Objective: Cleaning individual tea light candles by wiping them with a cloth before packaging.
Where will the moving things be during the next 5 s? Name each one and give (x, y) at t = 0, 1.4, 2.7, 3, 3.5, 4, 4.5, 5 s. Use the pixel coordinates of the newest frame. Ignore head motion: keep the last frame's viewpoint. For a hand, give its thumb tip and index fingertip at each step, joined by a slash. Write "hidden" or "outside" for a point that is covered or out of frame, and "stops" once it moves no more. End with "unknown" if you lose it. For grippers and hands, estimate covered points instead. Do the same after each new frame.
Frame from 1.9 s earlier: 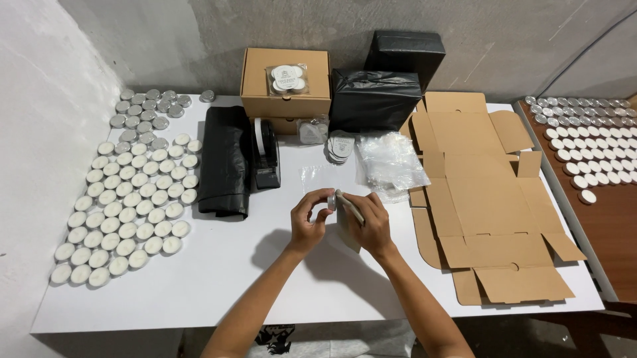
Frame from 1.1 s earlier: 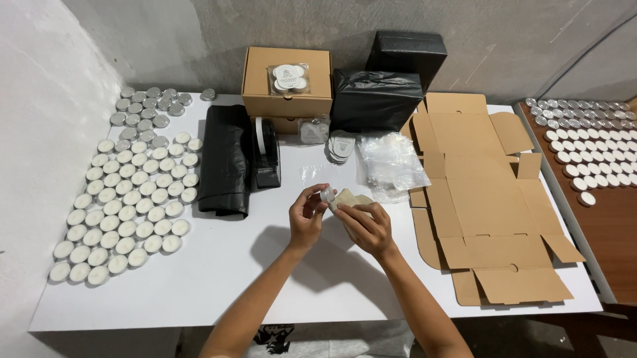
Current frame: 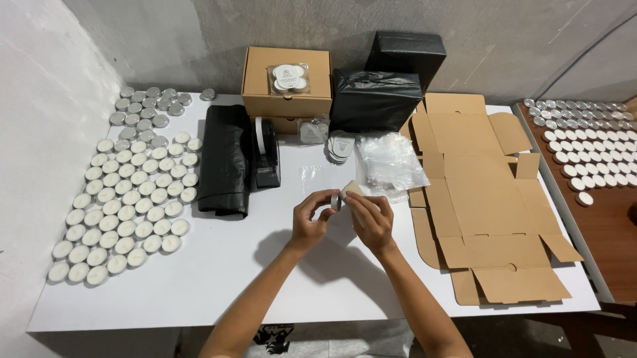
beige wiping cloth: (353, 201) (348, 205) (353, 206) (353, 208) (349, 225) (347, 227) (347, 216) (351, 207)
right hand: (352, 200)/(343, 197) (345, 206)/(337, 205) (349, 204)/(342, 202) (347, 208)/(343, 203) (353, 201)/(350, 195) (348, 201)/(347, 195) (342, 210)/(338, 203) (348, 204)/(343, 200)

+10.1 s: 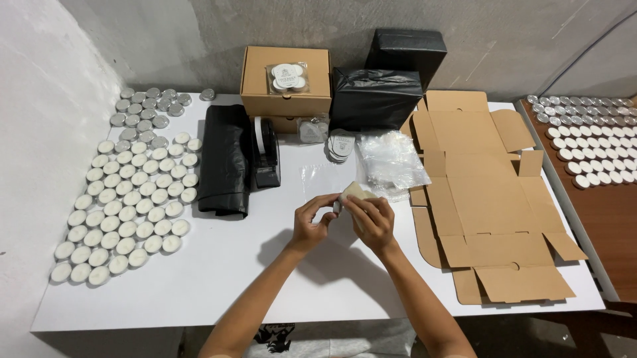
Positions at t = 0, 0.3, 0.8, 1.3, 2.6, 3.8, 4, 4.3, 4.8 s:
beige wiping cloth: (357, 198) (361, 195) (352, 205) (347, 225) (358, 243) (352, 206) (360, 194) (366, 193) (365, 198)
left hand: (338, 212)/(338, 196) (337, 213)/(339, 197) (333, 210)/(334, 192) (332, 213)/(331, 196) (334, 204)/(333, 194) (338, 204)/(339, 189) (339, 207)/(340, 194) (338, 207)/(340, 196) (330, 200)/(339, 191)
right hand: (350, 203)/(343, 201) (354, 206)/(341, 203) (346, 214)/(337, 215) (351, 202)/(346, 197) (342, 208)/(338, 204) (347, 200)/(340, 197) (352, 197)/(342, 196) (350, 204)/(338, 203) (353, 219)/(338, 212)

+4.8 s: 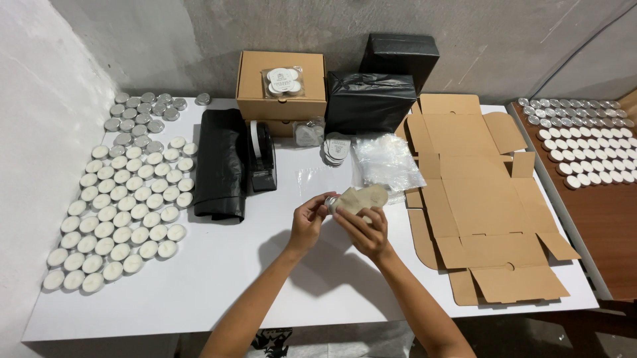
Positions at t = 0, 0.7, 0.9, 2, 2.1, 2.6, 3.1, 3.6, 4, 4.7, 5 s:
beige wiping cloth: (362, 201) (350, 210) (355, 224) (361, 242) (360, 241) (359, 243) (348, 228) (354, 209) (354, 204) (353, 210) (353, 211)
left hand: (328, 204)/(336, 194) (330, 205)/(330, 190) (337, 212)/(338, 198) (336, 215)/(333, 195) (342, 223)/(341, 202) (336, 219)/(337, 198) (332, 211)/(330, 192) (340, 219)/(339, 200) (336, 217)/(337, 200) (330, 215)/(335, 198) (337, 218)/(340, 202)
right hand: (350, 222)/(335, 216) (343, 205)/(336, 201) (346, 200)/(343, 195) (349, 202)/(344, 206) (349, 202)/(343, 206) (344, 203)/(340, 208) (339, 212)/(339, 198) (346, 213)/(338, 209) stops

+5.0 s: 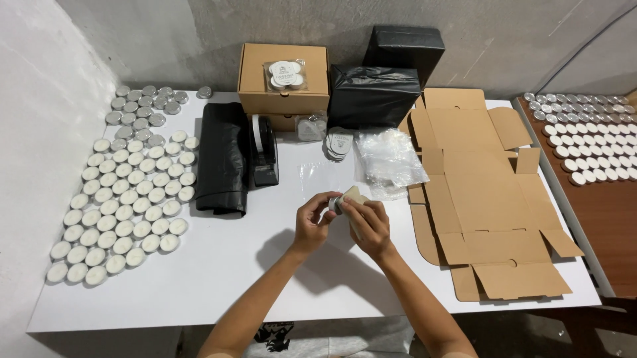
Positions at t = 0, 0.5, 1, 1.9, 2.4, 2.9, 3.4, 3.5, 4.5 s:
tea light candle in metal cup: (334, 205) (330, 203) (332, 204) (330, 203) (331, 203) (324, 197) (324, 197) (323, 197) (318, 197)
beige wiping cloth: (355, 206) (368, 223) (398, 237) (391, 241) (386, 244) (382, 239) (378, 245) (381, 244) (393, 265)
left hand: (339, 213)/(341, 196) (335, 210)/(333, 193) (339, 211)/(338, 194) (337, 209)/(336, 195) (336, 211)/(331, 184) (330, 205)/(323, 182) (330, 205)/(324, 183) (330, 205)/(325, 183) (322, 205)/(319, 183)
right hand: (349, 207)/(339, 204) (366, 196)/(375, 181) (385, 217)/(401, 194) (386, 240)/(380, 211) (370, 221)/(366, 202) (404, 209)/(398, 190) (376, 245)/(368, 228) (384, 238)/(379, 228) (344, 229)/(343, 206)

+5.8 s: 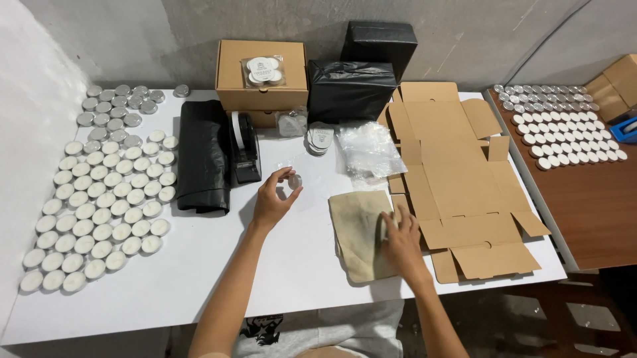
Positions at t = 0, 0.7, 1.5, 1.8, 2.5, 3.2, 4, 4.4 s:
tea light candle in metal cup: (295, 182) (296, 185) (295, 186) (307, 194) (320, 192) (313, 205) stops
small clear plastic bag: (295, 174) (295, 174) (295, 174) (295, 174) (288, 171) (289, 172) (291, 172) (281, 168)
left hand: (301, 187)/(290, 168) (303, 192)/(294, 171) (302, 194)/(294, 171) (307, 198)/(300, 172) (300, 194)/(296, 191) (300, 202)/(297, 199) (295, 199)/(299, 191) (288, 193)/(291, 189)
right hand: (387, 243)/(382, 214) (334, 216)/(331, 193) (345, 184)/(331, 169) (312, 210)/(304, 185) (319, 199)/(321, 183) (314, 219)/(311, 199) stops

